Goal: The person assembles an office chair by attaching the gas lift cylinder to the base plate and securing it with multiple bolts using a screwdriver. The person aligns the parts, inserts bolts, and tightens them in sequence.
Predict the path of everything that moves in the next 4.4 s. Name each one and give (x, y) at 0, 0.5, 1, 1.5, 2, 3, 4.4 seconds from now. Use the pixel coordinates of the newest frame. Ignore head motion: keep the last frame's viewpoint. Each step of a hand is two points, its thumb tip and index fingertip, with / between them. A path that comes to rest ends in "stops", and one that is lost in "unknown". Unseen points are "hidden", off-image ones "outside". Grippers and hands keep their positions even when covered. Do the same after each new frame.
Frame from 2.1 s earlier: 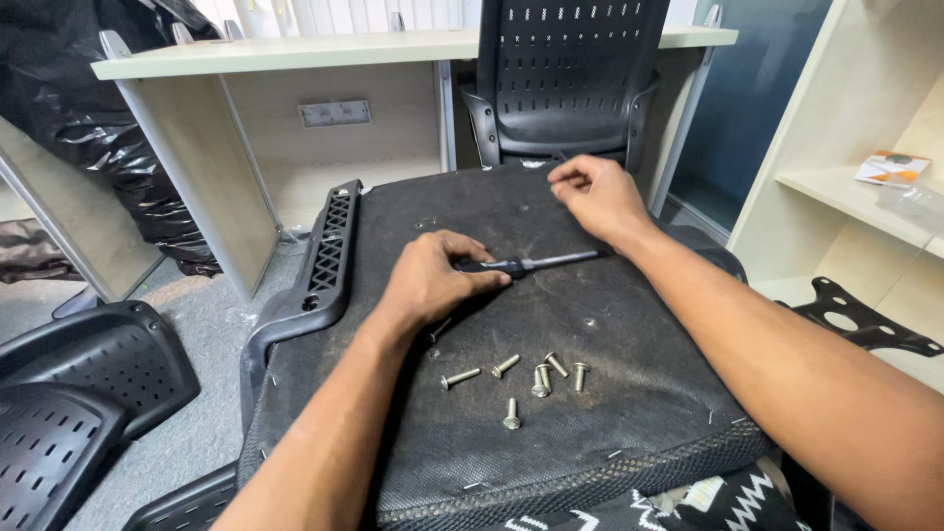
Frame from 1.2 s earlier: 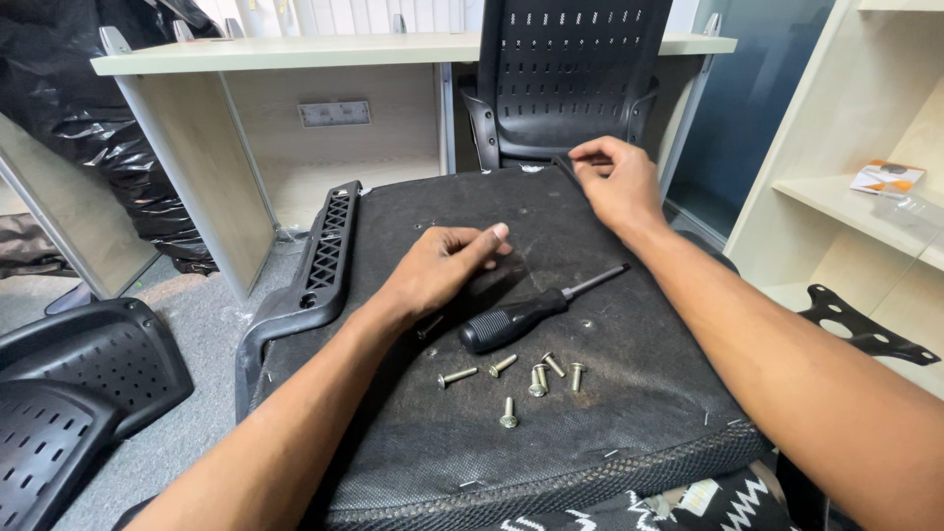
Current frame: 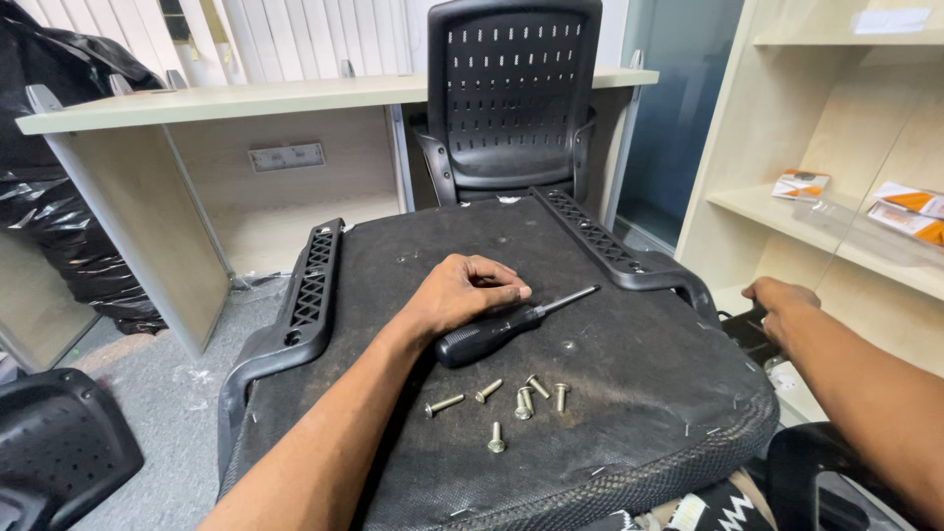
chair base assembly with gas lift and mounting plate: (749, 330) (755, 327) (765, 331) (764, 332) (762, 333) (747, 336) (721, 270)
left hand: (524, 297)/(520, 291) (517, 302)/(511, 292) (517, 306)/(515, 298) (517, 308)/(514, 299) (517, 311)/(515, 302) (519, 311)/(515, 301) (512, 234)/(508, 240)
right hand: (748, 289)/(762, 296) (757, 328)/(764, 339) (764, 380)/(769, 387) (763, 389)/(769, 391) (754, 351)/(759, 345) (762, 320)/(767, 340) (776, 235)/(792, 246)

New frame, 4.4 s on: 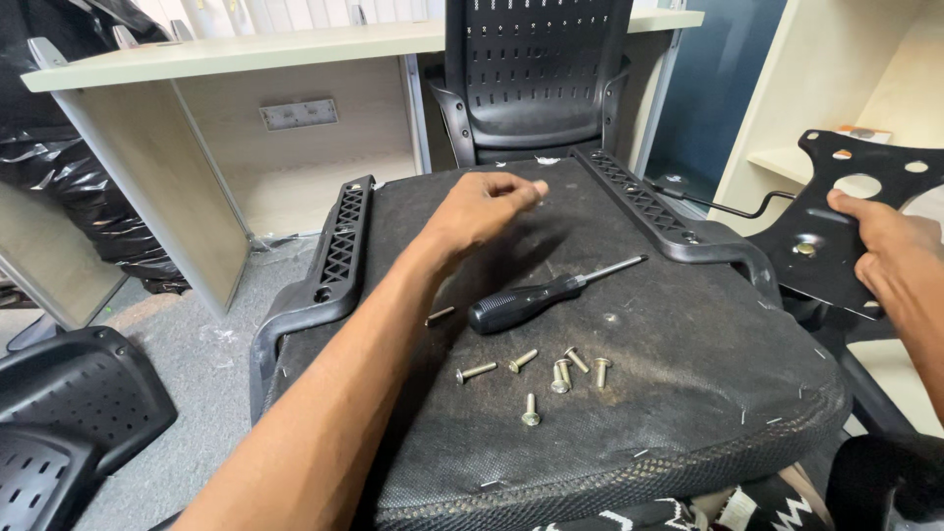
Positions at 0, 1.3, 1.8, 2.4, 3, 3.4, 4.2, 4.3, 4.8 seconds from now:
chair base assembly with gas lift and mounting plate: (841, 221) (822, 181) (820, 160) (780, 139) (760, 122) (771, 126) (749, 103) (739, 106) (676, 107)
left hand: (542, 191)/(536, 199) (716, 200)/(659, 153) (803, 227)/(731, 170) (767, 148)/(701, 156) (716, 78)/(693, 114) (724, 56)/(714, 107) (655, 54)/(675, 95) (653, 50)/(680, 86) (598, 63)/(642, 87)
right hand: (831, 199)/(846, 211) (830, 144)/(849, 161) (830, 115)/(849, 127) (780, 103)/(799, 137) (770, 76)/(818, 86) (773, 79)/(824, 84) (723, 56)/(734, 31) (724, 47)/(729, 31) (665, 55)/(667, 37)

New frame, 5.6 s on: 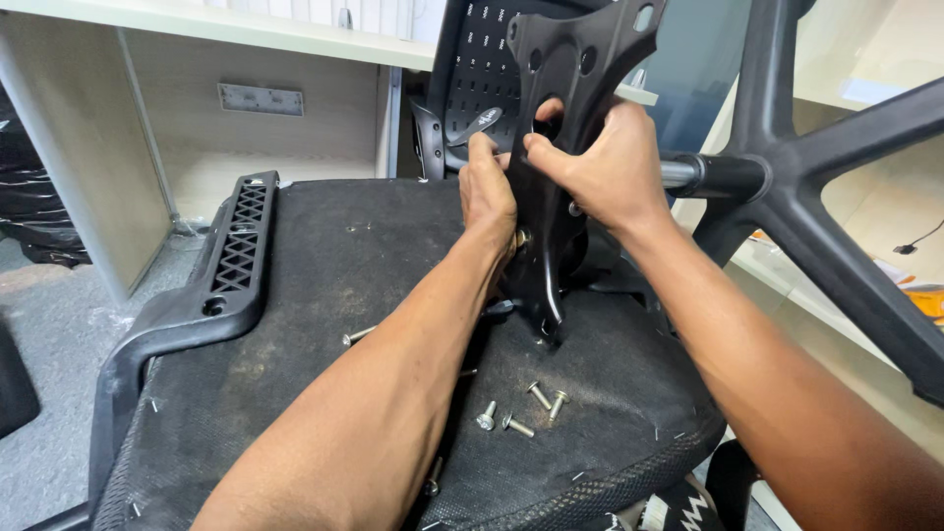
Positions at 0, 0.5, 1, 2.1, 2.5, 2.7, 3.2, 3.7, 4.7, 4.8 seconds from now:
chair base assembly with gas lift and mounting plate: (561, 184) (551, 182) (556, 188) (478, 193) (476, 199) (473, 200) (445, 221) (435, 225) (435, 233) (433, 237)
left hand: (481, 138)/(519, 168) (479, 130)/(517, 163) (484, 126)/(526, 164) (398, 152)/(439, 147) (394, 129)/(431, 128) (392, 132)/(430, 131) (310, 144)/(382, 133) (283, 82)/(368, 131) (511, 118)/(522, 134) (514, 96)/(518, 126)
right hand: (532, 142)/(551, 123) (537, 145)/(539, 129) (540, 149)/(547, 145) (433, 168)/(456, 155) (437, 177)/(444, 158) (427, 184)/(431, 167) (408, 220)/(367, 176) (403, 230)/(336, 152) (423, 265)/(349, 198) (432, 271)/(352, 203)

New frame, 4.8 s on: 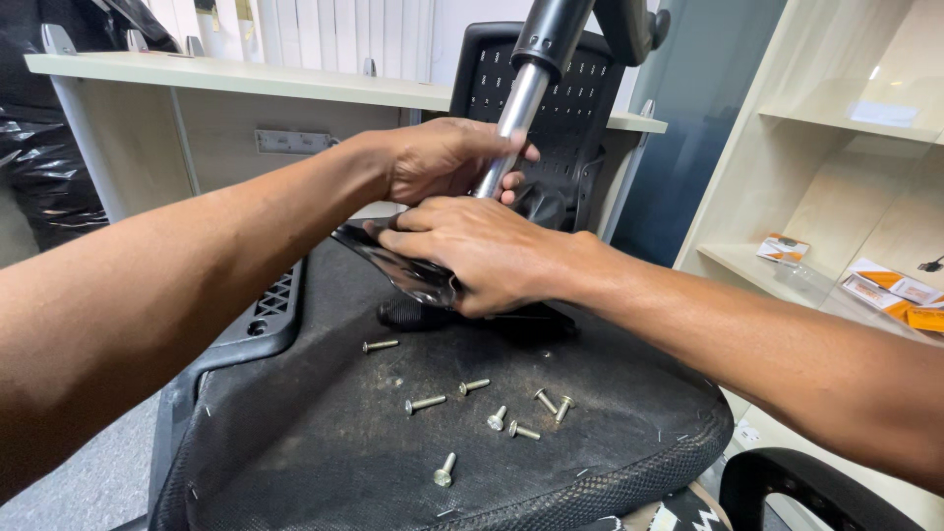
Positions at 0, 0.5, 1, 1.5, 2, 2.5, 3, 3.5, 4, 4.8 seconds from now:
black-handled screwdriver: (420, 316) (420, 316) (420, 316) (420, 316) (420, 316) (420, 316) (420, 316) (420, 316) (420, 316) (305, 320)
chair base assembly with gas lift and mounting plate: (457, 263) (455, 273) (474, 278) (478, 270) (478, 269) (477, 264) (486, 250) (476, 263) (479, 268) (478, 277)
left hand: (525, 134)/(531, 160) (532, 106)/(517, 133) (537, 113)/(531, 144) (546, 113)/(538, 145) (469, 199)/(438, 187) (433, 259)/(422, 232) (445, 245)/(412, 231) (438, 268)/(395, 239) (369, 267)/(344, 261) (259, 326)/(275, 296)
right hand: (458, 294)/(385, 235) (456, 340)/(388, 248) (567, 123)/(551, 155) (510, 201)/(521, 190) (508, 197)/(526, 189) (510, 196)/(519, 191) (507, 191)/(509, 179) (464, 194)/(479, 176) (464, 195)/(477, 185) (462, 196)/(480, 188)

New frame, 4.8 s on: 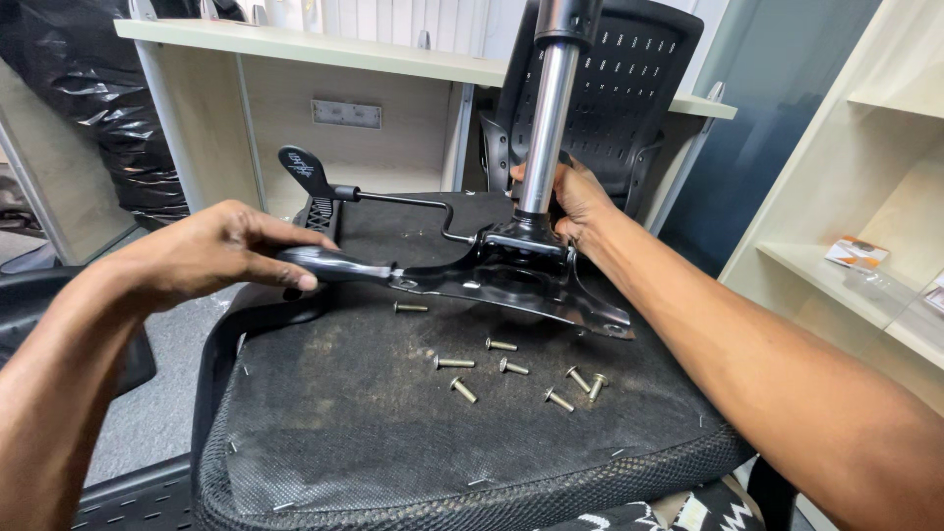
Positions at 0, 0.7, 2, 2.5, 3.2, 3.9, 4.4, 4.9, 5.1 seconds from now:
black-handled screwdriver: (369, 270) (420, 249) (476, 313) (409, 297) (453, 318) (435, 314) stops
chair base assembly with gas lift and mounting plate: (524, 254) (519, 277) (519, 281) (520, 282) (520, 281) (518, 277) (510, 276) (504, 272) (502, 268)
left hand: (313, 281)/(328, 255) (354, 266)/(369, 235) (428, 334)/(433, 296) (362, 315)/(356, 276) (450, 358)/(454, 283) (554, 125)/(553, 160) (547, 110)/(541, 144) (544, 103)/(540, 126) (542, 101)/(541, 122)
right hand: (515, 170)/(533, 163) (512, 180)/(529, 168) (512, 187)/(531, 172) (511, 188)/(532, 175) (512, 188)/(530, 175) (538, 163)/(526, 181) (525, 166)/(514, 178) (495, 159)/(491, 166) (489, 154)/(482, 160)

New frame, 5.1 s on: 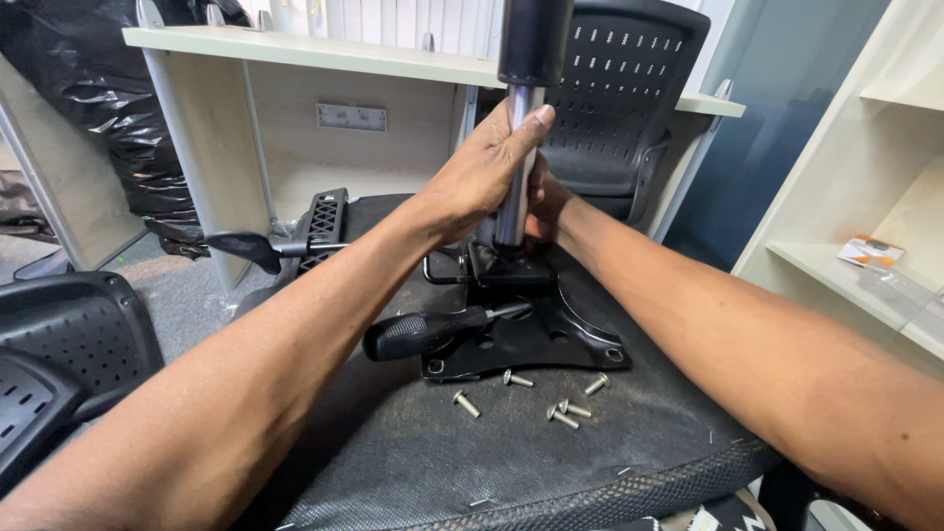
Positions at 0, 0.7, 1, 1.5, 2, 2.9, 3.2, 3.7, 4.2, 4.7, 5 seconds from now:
left hand: (550, 110)/(548, 130) (552, 113)/(545, 131) (556, 113)/(545, 135) (543, 103)/(529, 128) (543, 100)/(523, 127) (541, 110)/(534, 129) (547, 111)/(538, 127) (542, 114)/(522, 156) (493, 134)/(461, 158) (419, 326)/(419, 328) (410, 298)/(418, 307)
right hand: (495, 160)/(488, 166) (594, 313)/(595, 305) (552, 473)/(530, 389) (521, 487)/(508, 362) (492, 507)/(472, 372) (547, 310)/(525, 306) (516, 213)/(566, 169) (469, 205)/(480, 193) (482, 171)/(482, 187) (479, 164)/(477, 190) (486, 156)/(482, 185)

